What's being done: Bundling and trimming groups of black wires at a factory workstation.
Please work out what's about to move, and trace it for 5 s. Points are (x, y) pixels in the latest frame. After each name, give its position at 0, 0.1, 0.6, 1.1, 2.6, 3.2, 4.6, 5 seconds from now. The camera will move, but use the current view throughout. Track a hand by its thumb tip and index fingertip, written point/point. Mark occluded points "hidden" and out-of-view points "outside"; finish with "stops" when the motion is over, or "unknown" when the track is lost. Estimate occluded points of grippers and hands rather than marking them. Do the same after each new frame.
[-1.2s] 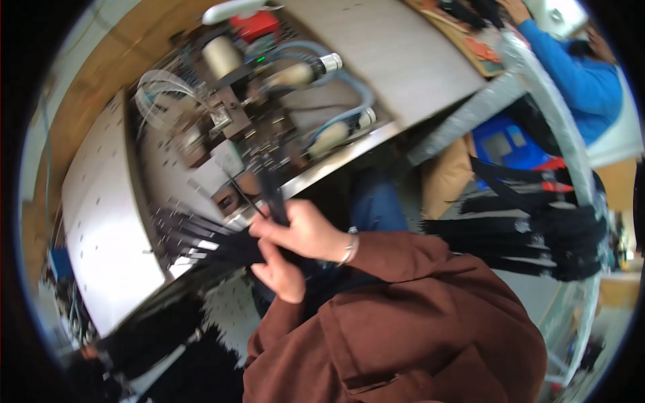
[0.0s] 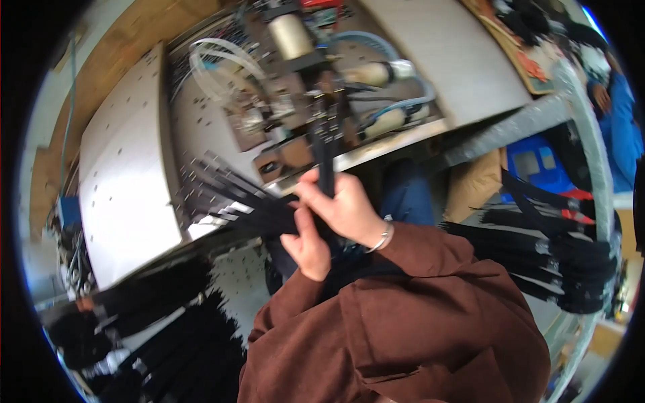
large bundle of black wires: (264, 215) (258, 218) (276, 256) (320, 273) (320, 247) (322, 243) (316, 245) (324, 246)
small bunch of black wires: (326, 166) (310, 172) (402, 202) (393, 209) stops
orange-handled scissors: (531, 66) (531, 66) (531, 66) (531, 66) (506, 46) (561, 71) (504, 78) (493, 61)
left hand: (300, 212)/(305, 202) (299, 216)/(303, 201) (323, 242)/(329, 236) (358, 262)/(352, 259) (341, 240)/(342, 234) (343, 243)/(345, 236) (337, 244)/(339, 241) (347, 239)/(347, 237)
right hand: (300, 187)/(302, 191) (295, 192)/(298, 194) (373, 212)/(372, 216) (512, 43)/(512, 43) (494, 54)/(494, 50) (545, 87)/(497, 61) (479, 76)/(460, 90) (469, 69)/(484, 65)

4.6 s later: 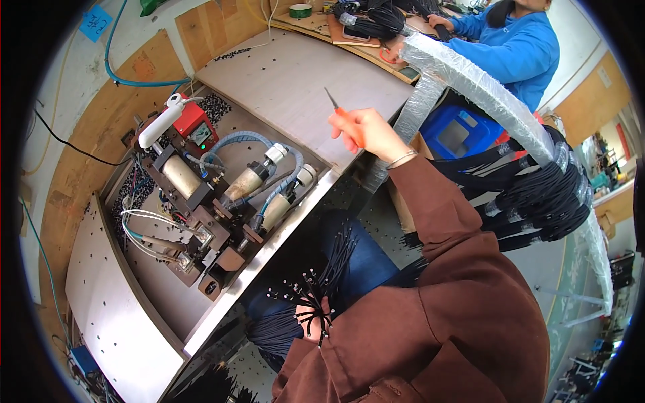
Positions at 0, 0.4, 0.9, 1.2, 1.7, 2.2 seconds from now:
orange-handled scissors: (343, 118) (344, 95) (334, 96) (333, 90) hidden hidden
left hand: (318, 305)/(318, 302) (321, 299)/(319, 297) (325, 297)/(321, 296) (329, 297)/(323, 297) stops
right hand: (341, 114)/(336, 133) (340, 105)/(353, 91) (341, 103)/(344, 90) (343, 96)/(347, 85) (392, 56)/(401, 58) (390, 44)/(395, 43)

